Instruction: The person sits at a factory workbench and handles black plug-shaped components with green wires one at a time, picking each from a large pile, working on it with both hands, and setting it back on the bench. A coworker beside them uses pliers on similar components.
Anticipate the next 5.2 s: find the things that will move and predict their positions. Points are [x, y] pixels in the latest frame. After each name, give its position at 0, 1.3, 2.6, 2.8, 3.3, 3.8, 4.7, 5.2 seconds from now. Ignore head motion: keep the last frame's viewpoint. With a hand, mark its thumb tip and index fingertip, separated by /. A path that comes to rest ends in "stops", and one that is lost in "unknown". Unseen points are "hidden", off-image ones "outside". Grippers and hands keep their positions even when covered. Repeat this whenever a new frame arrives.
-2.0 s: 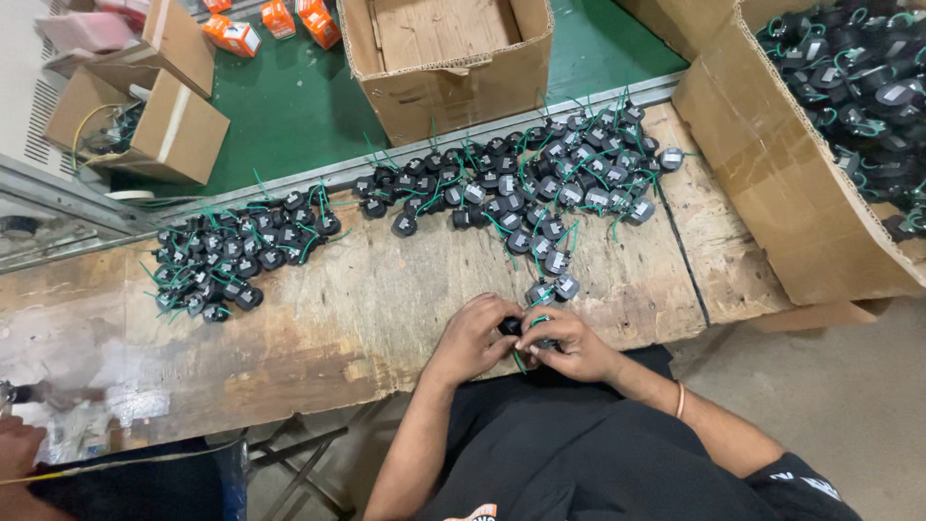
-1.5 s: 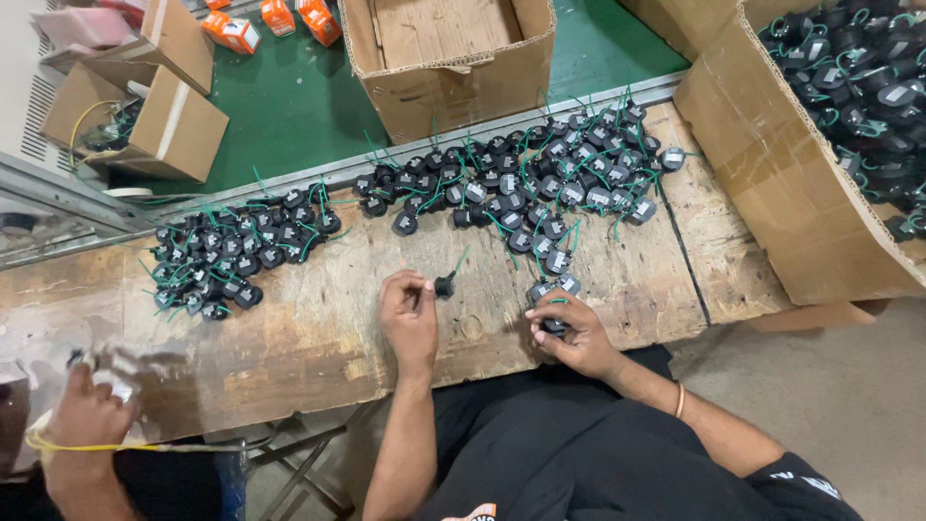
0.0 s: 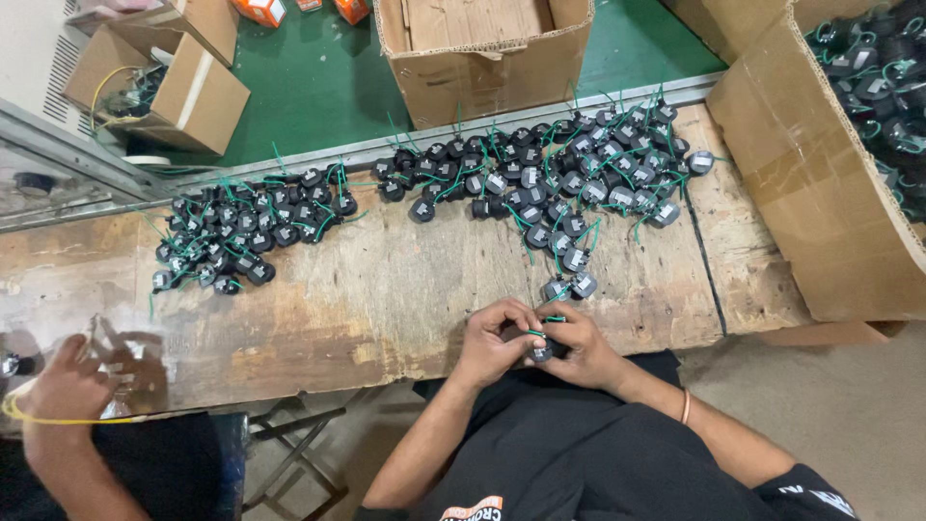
bunch of black components with green wires: [556, 347] [573, 325] [569, 343] [561, 349] [555, 356] [547, 359] [551, 358] [555, 350]
black component with green wire: [538, 350] [560, 317] hidden hidden hidden hidden hidden hidden
cluster of black components with green wires: [301, 207] [301, 207] [297, 202] [305, 199] [461, 256] [460, 265] stops
cluster of black components with green wires: [214, 242] [214, 242] [214, 242] [214, 242] [214, 242] [214, 242] [210, 242] [300, 232]
left hand: [545, 341]/[528, 330] [522, 307]/[532, 284] [299, 164]/[234, 145] [340, 185]/[298, 156] [512, 252]/[489, 215] [374, 171]/[338, 144] [206, 246]/[175, 245] [316, 206]/[276, 185]
right hand: [530, 363]/[532, 335] [545, 339]/[546, 303] [554, 365]/[545, 333] [547, 370]/[538, 337] [542, 376]/[532, 344] [537, 378]/[525, 348] [542, 372]/[531, 343] [546, 368]/[534, 338]

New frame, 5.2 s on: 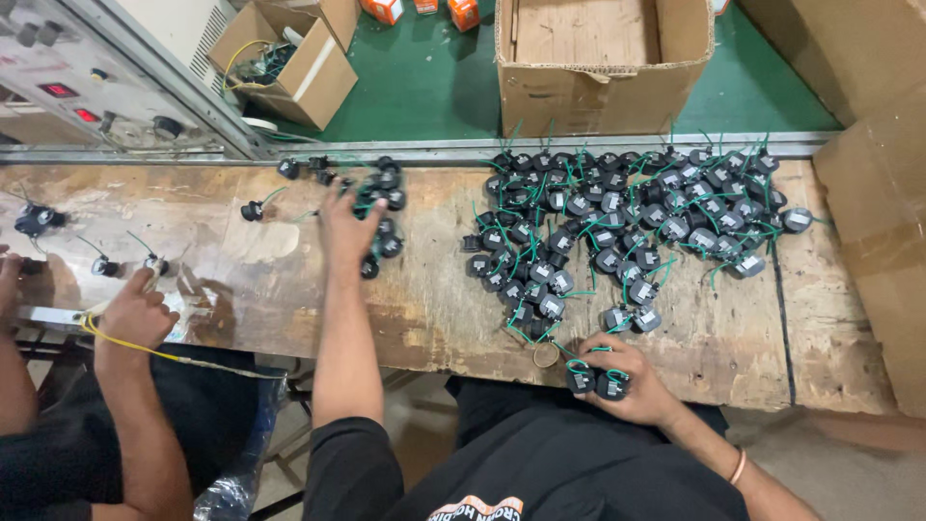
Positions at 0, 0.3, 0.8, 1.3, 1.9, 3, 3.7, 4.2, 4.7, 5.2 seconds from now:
bunch of black components with green wires: [596, 381] [601, 381] [624, 350] [618, 342] [618, 357] hidden hidden hidden hidden hidden
cluster of black components with green wires: [373, 214] [473, 234] [469, 234] hidden hidden hidden hidden hidden hidden hidden
black component with green wire: hidden [449, 291] [463, 287] [513, 351] [583, 365] hidden hidden hidden hidden hidden
black component with green wire: hidden hidden hidden [464, 285] [464, 285] [455, 300] [608, 355] [600, 357] [603, 351] [609, 345]
black component with green wire: hidden hidden hidden hidden hidden hidden hidden [533, 323] [522, 315] [535, 299]
left hand: [394, 192]/[362, 166] [494, 205]/[478, 168] [457, 323]/[472, 307] [513, 336]/[506, 328] [590, 353]/[573, 345] [465, 308]/[464, 301] [595, 366]/[601, 352] [516, 328]/[535, 312] [502, 333]/[517, 322] [531, 302]/[532, 280]
right hand: [583, 397]/[577, 363] [586, 396]/[583, 363] [623, 370]/[605, 344] [617, 358]/[604, 320] [589, 371]/[589, 340] [843, 311]/[865, 290] [586, 365]/[583, 341] [586, 369]/[582, 341] [590, 360]/[583, 338] [592, 355]/[587, 332]

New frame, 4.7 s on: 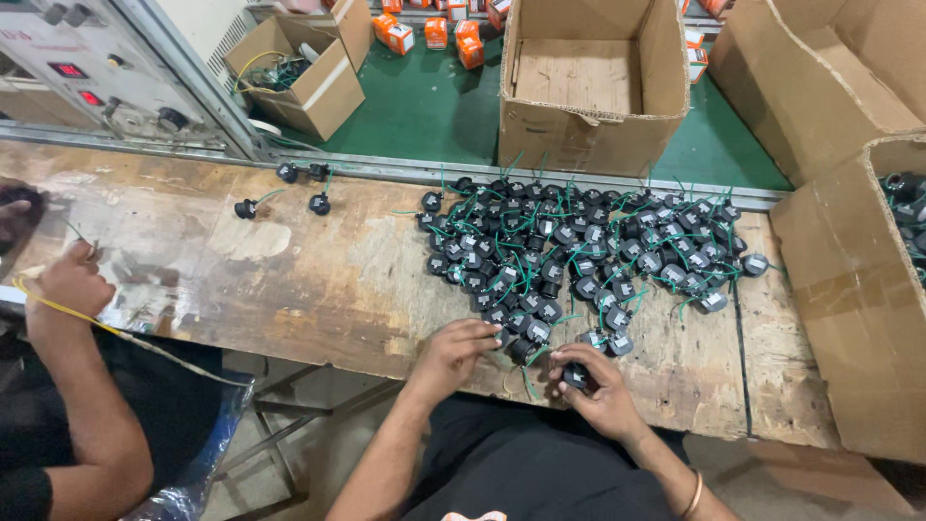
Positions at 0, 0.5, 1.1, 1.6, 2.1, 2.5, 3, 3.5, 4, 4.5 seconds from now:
black component with green wire: [501, 337] [515, 321] [524, 354] [554, 389] [586, 378] [573, 384] hidden hidden hidden hidden
black component with green wire: hidden hidden hidden [497, 315] [497, 315] [492, 318] [556, 386] [559, 401] [575, 404] hidden
black component with green wire: hidden hidden hidden hidden hidden hidden [477, 323] [477, 323] [474, 335] [557, 369]
left hand: [480, 353]/[496, 343] [511, 324]/[514, 303] [504, 332]/[502, 322] [537, 396]/[547, 384] [502, 342]/[500, 330] [490, 335]/[502, 327] [550, 367]/[551, 358] [564, 388]/[540, 381] [482, 349]/[485, 333] [563, 368]/[556, 348]
right hand: [563, 386]/[558, 364] [565, 381]/[562, 358] [562, 397]/[567, 339] [551, 406]/[551, 369] [568, 397]/[571, 370] [559, 391]/[549, 377] [552, 407]/[554, 358] [538, 415]/[539, 386] [543, 414]/[561, 400] [556, 396]/[564, 356]

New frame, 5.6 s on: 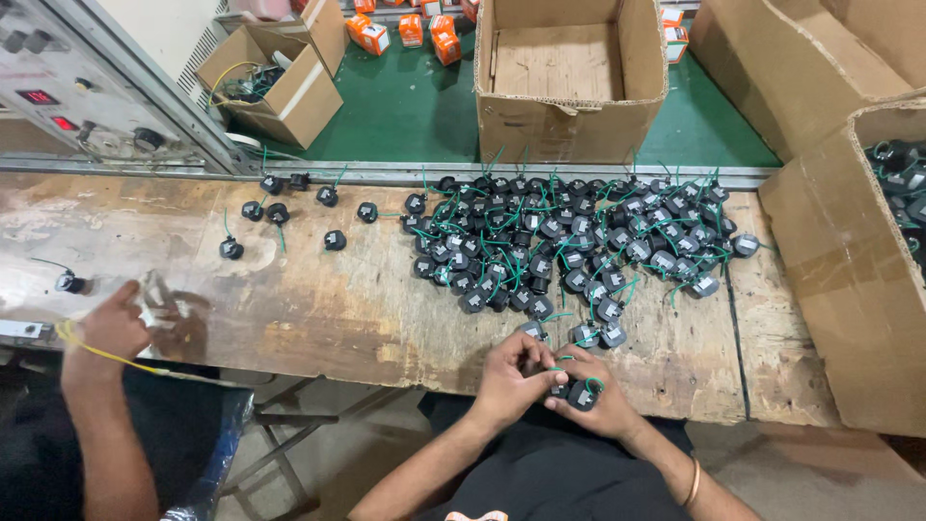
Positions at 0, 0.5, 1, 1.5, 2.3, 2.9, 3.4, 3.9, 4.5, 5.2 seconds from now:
bunch of black components with green wires: [582, 392] [600, 352] [600, 359] [601, 367] [600, 368] [594, 368] [598, 362] [602, 356] [609, 357] [799, 346]
black component with green wire: [473, 301] [474, 307] [464, 331] [574, 375] [568, 381] [572, 375] hidden hidden hidden hidden
black component with green wire: [424, 266] [424, 266] [424, 266] [424, 266] [424, 266] [424, 266] [427, 278] [432, 294] [585, 347] hidden
left hand: [566, 377]/[541, 363] [482, 320]/[470, 303] [478, 322]/[468, 313] [571, 351]/[576, 343] [565, 375]/[569, 364] [461, 305]/[445, 291] [443, 301]/[443, 287] [444, 282]/[446, 272] [579, 359]/[580, 351] [431, 308]/[422, 302]
right hand: [547, 408]/[550, 377] [618, 366]/[597, 330] [603, 374]/[594, 336] [588, 379]/[583, 336] [582, 390]/[579, 352] [589, 383]/[582, 342] [594, 380]/[586, 340] [603, 371]/[596, 330] [599, 377]/[604, 333] [769, 368]/[823, 332]

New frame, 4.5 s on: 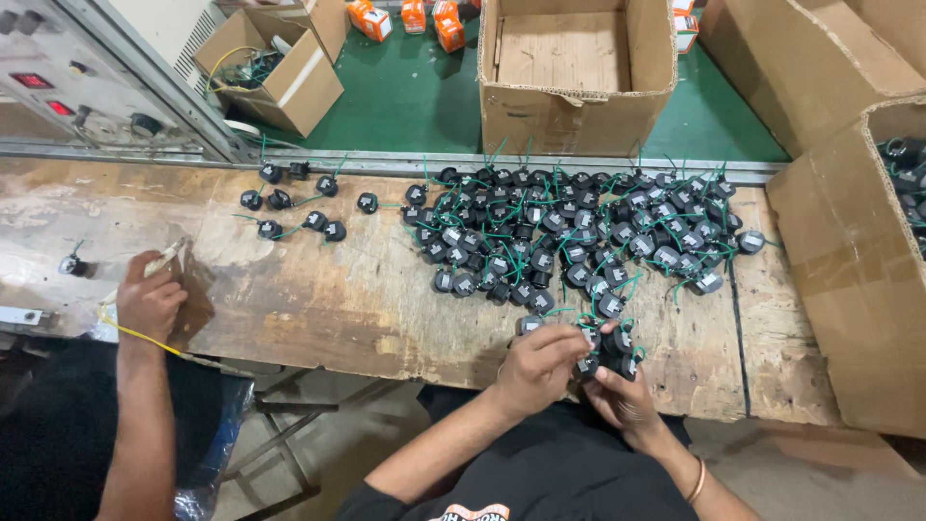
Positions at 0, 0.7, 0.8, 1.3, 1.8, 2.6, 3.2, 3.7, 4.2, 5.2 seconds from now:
bunch of black components with green wires: [609, 352] [803, 344] outside hidden hidden hidden hidden hidden hidden hidden
black component with green wire: [444, 281] [444, 281] [444, 281] [436, 300] [490, 329] [588, 366] [580, 365] stops
black component with green wire: [464, 284] [464, 284] [464, 284] [464, 284] [464, 284] [464, 284] [464, 284] [464, 284] [444, 307] [466, 327]
black component with green wire: hidden hidden hidden hidden hidden hidden hidden hidden [460, 272] [462, 301]
left hand: [579, 354]/[581, 345] [431, 300]/[423, 294] [437, 302]/[423, 281] [446, 305]/[433, 286] [500, 347]/[479, 334] [590, 338]/[603, 332] [580, 362]/[574, 353] [459, 287]/[453, 263] [456, 305]/[437, 278] [452, 330]/[466, 304]
right hand: [599, 372]/[604, 328] [771, 366]/[827, 331] [888, 359]/outside [803, 328]/[819, 307] [574, 388]/[566, 337] [581, 375]/[572, 334] [569, 372]/[574, 350] [564, 375]/[566, 344] [559, 377]/[553, 354] [561, 378]/[559, 356]

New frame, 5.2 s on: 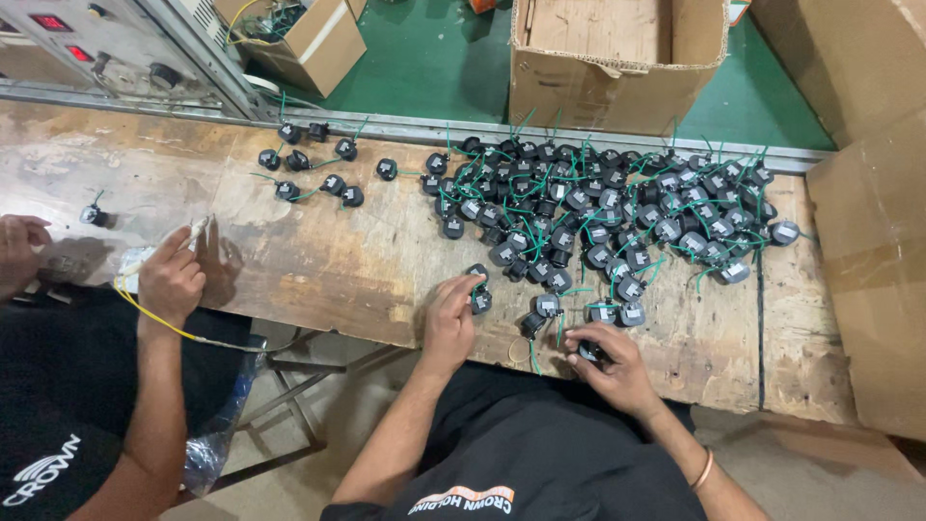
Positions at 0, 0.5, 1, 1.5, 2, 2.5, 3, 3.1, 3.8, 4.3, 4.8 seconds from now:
black component with green wire: [589, 350] [589, 351] [597, 369] [585, 370] [585, 356] [584, 361] [596, 366] [598, 366] [615, 358] [616, 357] [614, 349]
black component with green wire: [480, 301] [480, 301] [480, 301] [480, 301] [480, 301] [577, 355] [579, 365] [582, 367] hidden hidden hidden
black component with green wire: [476, 275] [444, 262] [591, 366] [574, 365] hidden hidden hidden hidden hidden hidden hidden
black component with green wire: hidden hidden hidden hidden hidden hidden hidden hidden [516, 300] [459, 280] [459, 284]
left hand: [465, 303]/[480, 278] [448, 264]/[454, 257] [584, 353]/[601, 345] [587, 363]/[563, 348] [494, 308]/[490, 284] [579, 345]/[591, 340] [584, 356]/[571, 349] [580, 360]/[569, 349] [511, 306]/[518, 286] [454, 276]/[455, 259] [460, 269]/[450, 252]
right hand: [571, 358]/[570, 337] [570, 359]/[570, 339] [573, 378]/[572, 346] [566, 375]/[566, 343] [573, 364]/[568, 338] [575, 378]/[581, 338] [569, 376]/[571, 350] [570, 377]/[576, 353] [579, 366]/[595, 353] [580, 363]/[595, 350] [578, 356]/[585, 336]

